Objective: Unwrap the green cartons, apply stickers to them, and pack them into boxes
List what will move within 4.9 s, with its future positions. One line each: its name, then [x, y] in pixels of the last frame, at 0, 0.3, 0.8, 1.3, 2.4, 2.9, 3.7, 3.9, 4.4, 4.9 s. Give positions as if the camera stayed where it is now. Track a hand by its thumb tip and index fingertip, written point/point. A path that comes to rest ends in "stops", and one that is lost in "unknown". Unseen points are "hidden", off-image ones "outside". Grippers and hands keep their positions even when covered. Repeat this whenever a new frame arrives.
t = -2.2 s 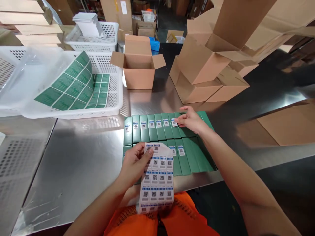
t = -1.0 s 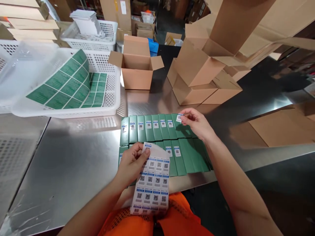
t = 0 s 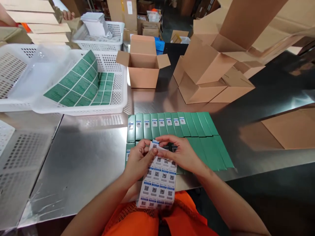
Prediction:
QR sticker sheet: [159, 177] [162, 180] [171, 179] [173, 179] [178, 176] [170, 176] [168, 173] [167, 175] stops
QR code sticker: [155, 145] [158, 147] [192, 160] [194, 149] hidden [194, 151] stops
QR code sticker: hidden hidden hidden hidden [189, 164] [195, 117] [192, 121] stops
QR code sticker: hidden hidden hidden hidden [176, 162] [168, 153] [169, 153] [170, 155] [188, 138] [199, 118]
QR code sticker: hidden hidden hidden hidden [167, 161] [161, 153] stops
left hand: [159, 148]/[153, 147] [159, 148]/[155, 148] [162, 152]/[156, 157] [164, 153]/[159, 157] [166, 159]/[161, 145] [160, 149]/[157, 140] stops
right hand: [157, 153]/[156, 141] [159, 151]/[161, 149] [191, 154]/[191, 158] [192, 147]/[201, 138] [186, 158]/[185, 158] [191, 116]/[193, 111] [177, 142]/[176, 138] [171, 152]/[170, 150] [188, 139]/[189, 139] [197, 117]/[200, 109]

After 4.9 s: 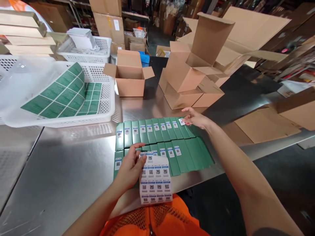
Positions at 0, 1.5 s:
QR code sticker: [150, 157] [178, 146]
right hand: [180, 120]/[182, 114] [178, 146]/[182, 142]

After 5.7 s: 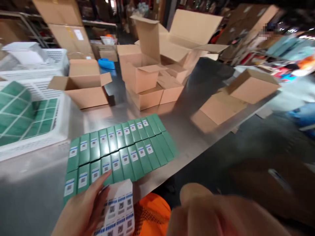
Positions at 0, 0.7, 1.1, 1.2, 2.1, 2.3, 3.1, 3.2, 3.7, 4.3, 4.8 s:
QR sticker sheet: [117, 211] [121, 197] [124, 188] [122, 196] [124, 194] [124, 196] [131, 186] [132, 187] [130, 187] [127, 180] [130, 179]
QR code sticker: hidden hidden hidden hidden [124, 163] [123, 165] [143, 172] [155, 149] [156, 146] stops
QR code sticker: hidden hidden hidden hidden hidden hidden hidden [143, 179] [139, 179] [134, 171] [136, 163]
QR code sticker: hidden hidden hidden hidden hidden hidden hidden [136, 180] [133, 180] [129, 173] [130, 166]
QR code sticker: hidden hidden hidden hidden hidden hidden hidden [131, 181] [127, 181] [124, 175] [125, 169]

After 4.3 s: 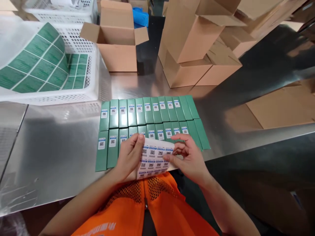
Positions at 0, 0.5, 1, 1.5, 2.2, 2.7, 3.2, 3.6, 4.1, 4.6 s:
QR sticker sheet: [155, 158] [159, 159] [158, 159] [158, 159] [159, 162] [158, 163] [158, 163] [157, 161] [155, 166] [157, 164]
QR code sticker: [168, 153] [171, 147] [205, 127] [193, 132] stops
QR code sticker: [160, 153] [162, 147] [160, 147] [162, 148] [182, 142] [186, 103] stops
QR code sticker: [153, 152] [154, 147] [153, 146] [154, 146] [155, 147] [155, 146] [155, 147] [155, 146] [154, 146] [196, 104]
left hand: [144, 134]/[141, 148] [152, 146]/[150, 148] [150, 141]/[146, 151] [151, 142]/[147, 152] [152, 141]/[149, 152] [152, 141]/[145, 152] stops
right hand: [164, 158]/[169, 140] [167, 145]/[169, 140] [204, 126]/[206, 118] [192, 129]/[202, 120] [188, 134]/[188, 138] [184, 102]/[190, 94] [182, 103]/[191, 93] [168, 127]/[168, 122] [162, 153]/[154, 154] [195, 103]/[200, 92]

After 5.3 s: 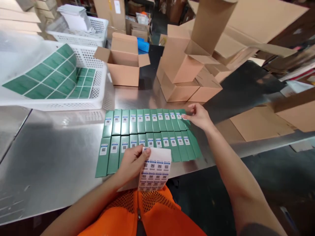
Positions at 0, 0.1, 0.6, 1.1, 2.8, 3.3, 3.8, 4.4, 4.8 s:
QR sticker sheet: [155, 168] [157, 165] [157, 173] [159, 179] [80, 79] [89, 82] stops
open brown cardboard box: [184, 58] [184, 58] [184, 58] [184, 58] [184, 58] [184, 58] [184, 58] [184, 58] [190, 56]
QR code sticker: [146, 151] [147, 150] [152, 154] [198, 137] [192, 138] stops
left hand: [150, 148]/[141, 159] [150, 147]/[142, 160] [153, 155]/[142, 169] [155, 158]/[143, 172] [52, 59]/[56, 61] [78, 82]/[77, 77] [103, 123]/[107, 118] [104, 124]/[108, 116] [103, 125]/[109, 114]
right hand: [180, 117]/[187, 110] [174, 125]/[177, 118] [157, 147]/[157, 148] [198, 134]/[200, 128] unknown

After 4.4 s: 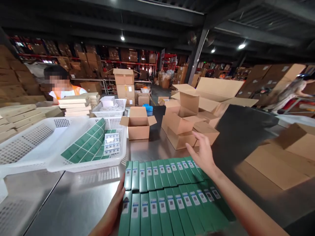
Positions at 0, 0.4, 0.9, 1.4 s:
open brown cardboard box: [181, 119] [182, 118] [261, 161] [257, 176]
left hand: [124, 184]/[126, 174] [124, 185]/[127, 172] [127, 186]/[127, 174] [122, 197]/[114, 209]
right hand: [188, 143]/[191, 131] [179, 121]/[178, 114] [254, 165]/[256, 166] [215, 190]/[218, 193]

